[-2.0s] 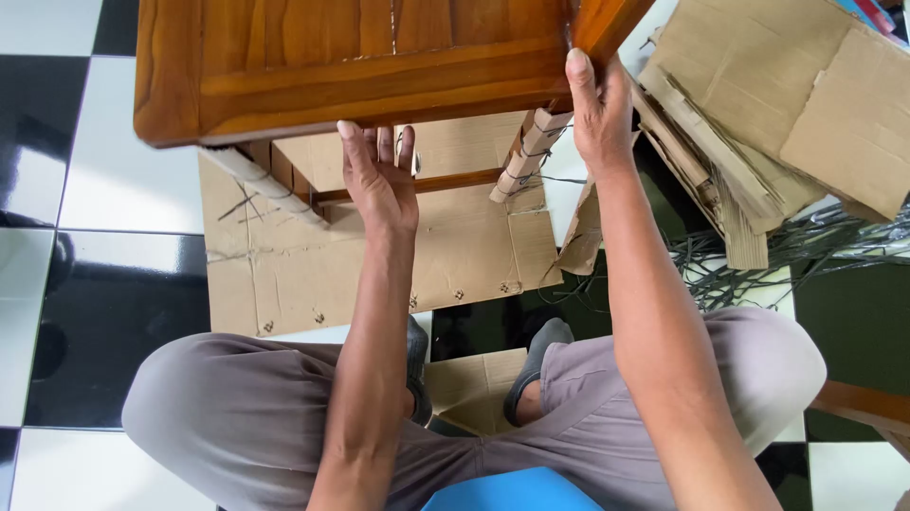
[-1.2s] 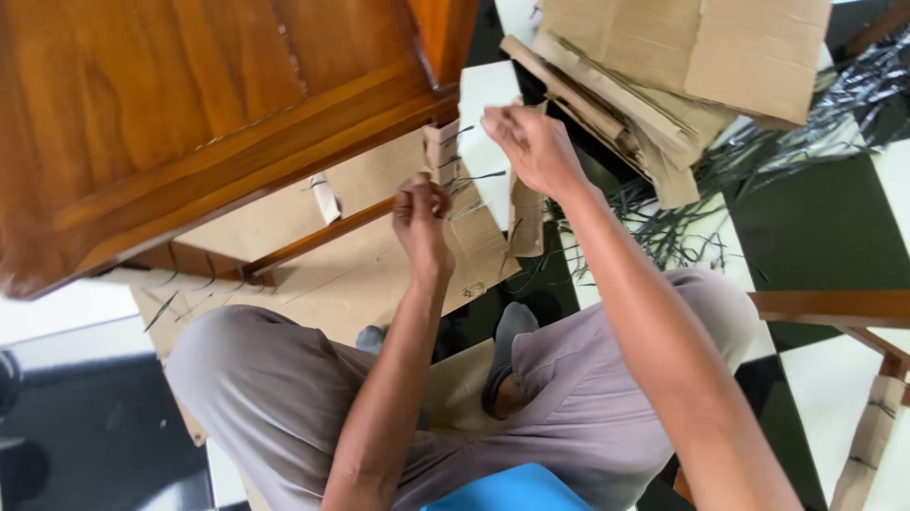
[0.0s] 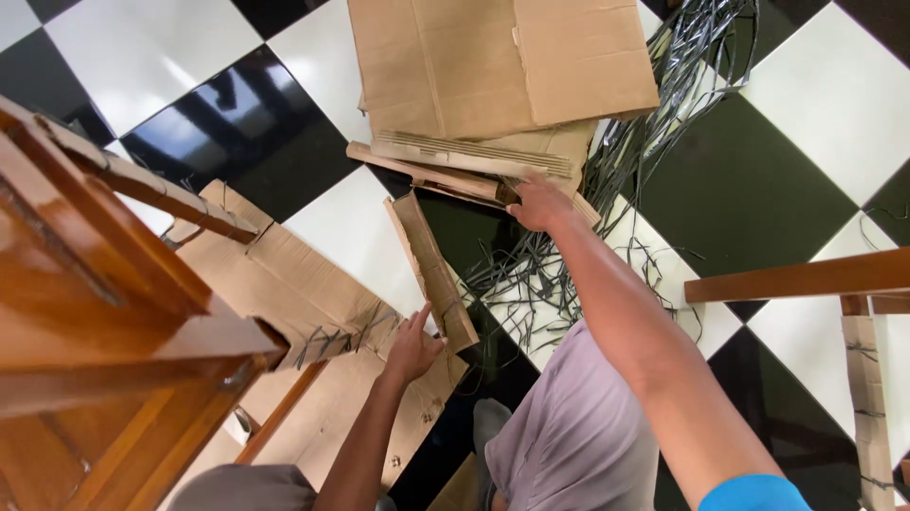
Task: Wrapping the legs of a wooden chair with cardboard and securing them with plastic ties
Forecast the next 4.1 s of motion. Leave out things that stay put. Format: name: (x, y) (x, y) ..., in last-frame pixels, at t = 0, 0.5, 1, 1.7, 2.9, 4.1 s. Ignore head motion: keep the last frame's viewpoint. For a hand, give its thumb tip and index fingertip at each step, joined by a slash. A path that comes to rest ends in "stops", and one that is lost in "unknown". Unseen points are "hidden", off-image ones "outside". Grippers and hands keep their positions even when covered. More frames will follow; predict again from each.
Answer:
pale corrugated cardboard strip: (472, 155) (463, 166) (436, 193) (413, 304) (419, 284) (356, 272)
left hand: (445, 341)/(429, 302) (448, 339)/(430, 298) (422, 330)/(412, 299) (409, 331)/(398, 304) (368, 350)/(356, 329) (430, 347)/(418, 312)
right hand: (511, 204)/(518, 187) (509, 205)/(513, 206) (482, 224)/(488, 192) (479, 287)/(457, 282) (495, 231)/(490, 218) (505, 220)/(506, 196)

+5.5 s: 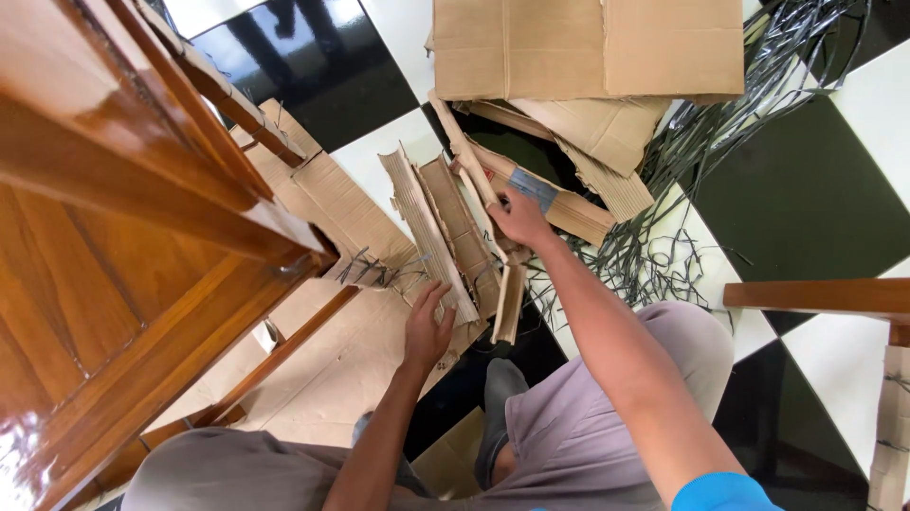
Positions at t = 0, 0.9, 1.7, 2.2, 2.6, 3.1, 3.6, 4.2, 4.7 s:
cardboard strip with green print: (509, 291) (461, 245) (448, 231) stops
plain folded cardboard strip: (469, 168) (492, 178) (458, 205) (388, 301) (322, 340) (302, 328) (299, 319) (289, 313) (298, 313)
cardboard strip with red label and grey tape: (540, 194) (542, 165) stops
left hand: (454, 309)/(451, 286) (470, 295)/(465, 276) (444, 267)/(435, 241) (376, 353)/(365, 316) (296, 375)/(288, 363) (265, 369)/(258, 362) (246, 365)/(248, 371) (222, 356)/(220, 345) (244, 355)/(234, 343)
right hand: (487, 207)/(495, 201) (523, 231)/(515, 223) (434, 326)/(434, 313) (417, 292)/(402, 280) (349, 325)/(343, 316) (324, 315)/(319, 302) (342, 291)/(337, 287) (320, 283)/(304, 273) (323, 302)/(297, 287)

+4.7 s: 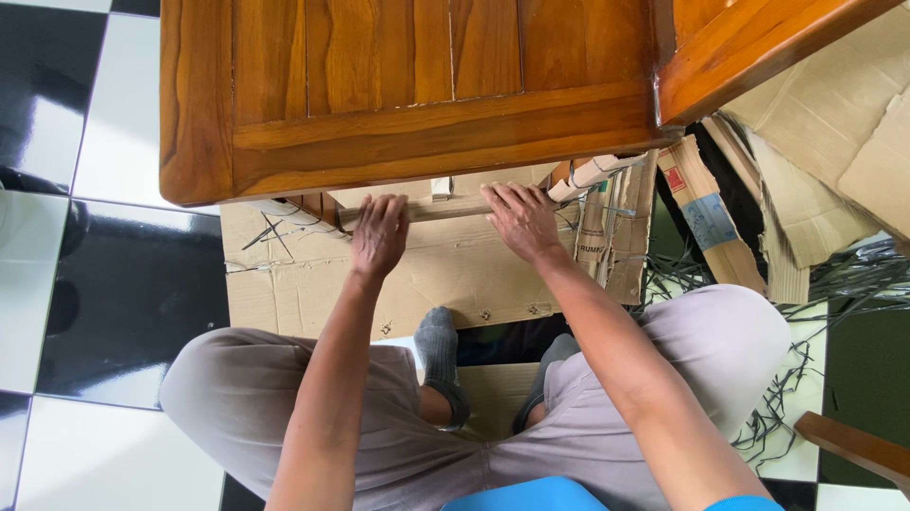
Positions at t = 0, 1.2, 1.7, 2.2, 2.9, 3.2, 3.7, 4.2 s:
black plastic tie: hidden hidden hidden (661, 343) (675, 340) (681, 326) (663, 298) (607, 268)
left hand: (404, 211)/(406, 197) (524, 258)/(537, 243) (617, 330)/(618, 327) (617, 360)/(632, 356) (637, 345)/(651, 342) (682, 325)/(679, 327) (652, 269)/(646, 269) (608, 278)/(603, 276)
right hand: (491, 215)/(484, 188) (535, 243)/(543, 221) (647, 339)/(653, 338) (653, 347)/(666, 344) (718, 342)/(718, 328) (689, 339)/(687, 325) (692, 332)/(682, 325) (616, 267)/(612, 263)

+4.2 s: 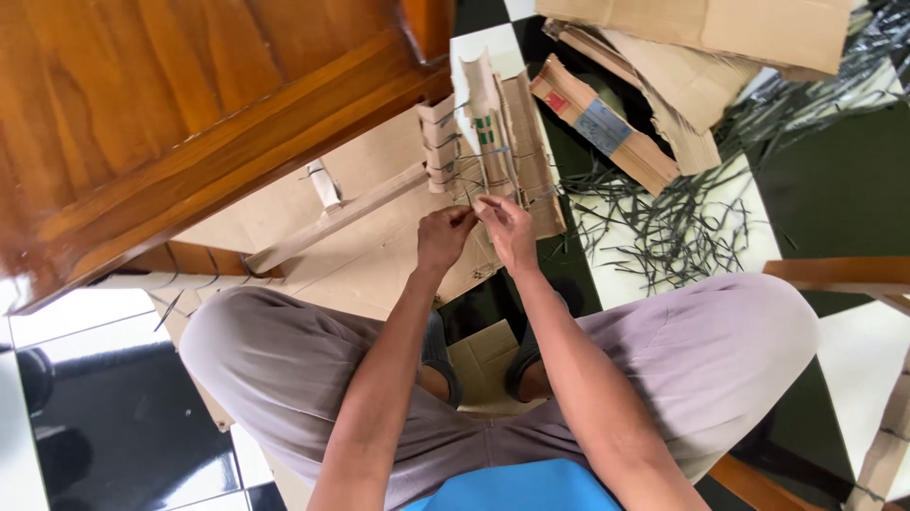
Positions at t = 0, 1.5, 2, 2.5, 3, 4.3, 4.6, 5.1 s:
plain folded cardboard strip: (338, 217) (317, 233) (323, 233) (328, 233) (325, 231) (318, 227) (320, 234) (329, 234)
black plastic tie: (473, 207) (415, 214) (408, 223) (414, 198) (403, 178) (403, 180) (406, 189) (414, 193)
left hand: (477, 216)/(476, 216) (405, 184)/(390, 202) (399, 163)/(394, 177) (399, 170)/(395, 180) (397, 174)/(395, 182) (390, 178)/(386, 182) (401, 184)/(395, 198) (400, 184)/(396, 189)
right hand: (476, 202)/(476, 200) (412, 185)/(411, 187) (411, 199)/(412, 192) (415, 206)/(416, 212) (403, 169)/(401, 179) (421, 196)/(422, 188) (402, 204)/(411, 178) (412, 204)/(417, 210)

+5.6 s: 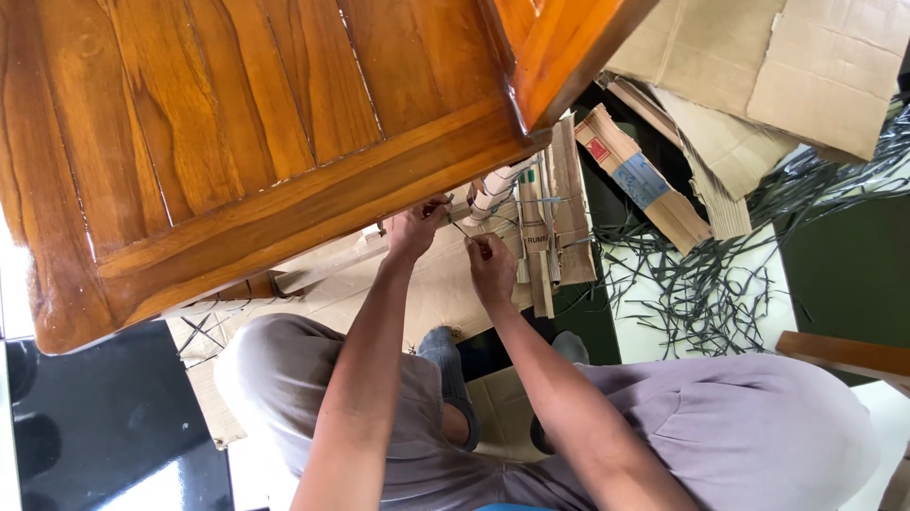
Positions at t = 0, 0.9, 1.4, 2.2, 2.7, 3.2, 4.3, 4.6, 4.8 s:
left hand: (452, 206)/(445, 208) (455, 228)/(453, 221) (448, 229)/(452, 221) (454, 225)/(451, 221) (443, 213)/(441, 212) (435, 209)/(427, 214) (450, 225)/(451, 216) stops
right hand: (467, 242)/(471, 245) (451, 235)/(446, 234) (463, 229)/(469, 226) (454, 223)/(454, 225) (458, 236)/(458, 233) (466, 238)/(463, 240) (455, 224)/(454, 220) (459, 225)/(458, 221) (451, 223)/(457, 223)

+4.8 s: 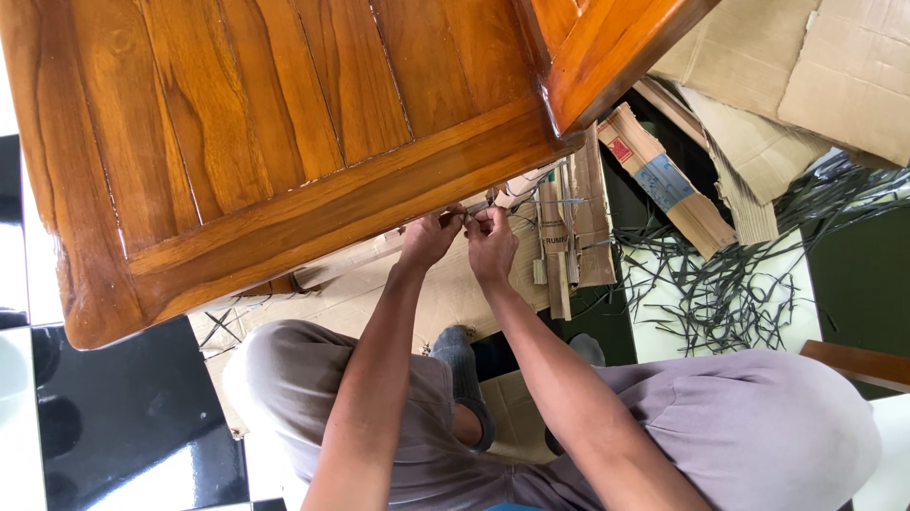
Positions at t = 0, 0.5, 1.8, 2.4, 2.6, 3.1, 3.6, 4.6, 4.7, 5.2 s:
black plastic tie: (468, 216) (465, 214) (466, 221) (464, 225) (465, 224) (464, 244) stops
black plastic tie: hidden hidden hidden hidden hidden hidden hidden (679, 338) (668, 337) (630, 319)
left hand: (462, 221)/(463, 214) (465, 219)/(462, 215) (459, 218)/(461, 211) (456, 215)/(460, 213) (455, 214)/(459, 210) (470, 222)/(464, 206) (507, 246)/(496, 221) (596, 344)/(596, 342) (591, 347)/(591, 344) (614, 330)/(615, 324)
right hand: (467, 219)/(472, 219) (470, 220)/(469, 214) (464, 232)/(466, 229) (469, 240)/(469, 244) (469, 240)/(470, 244) (502, 238)/(500, 242) (582, 270)/(579, 271) (664, 353)/(669, 342) (654, 353)/(663, 339) (639, 334)/(638, 317)

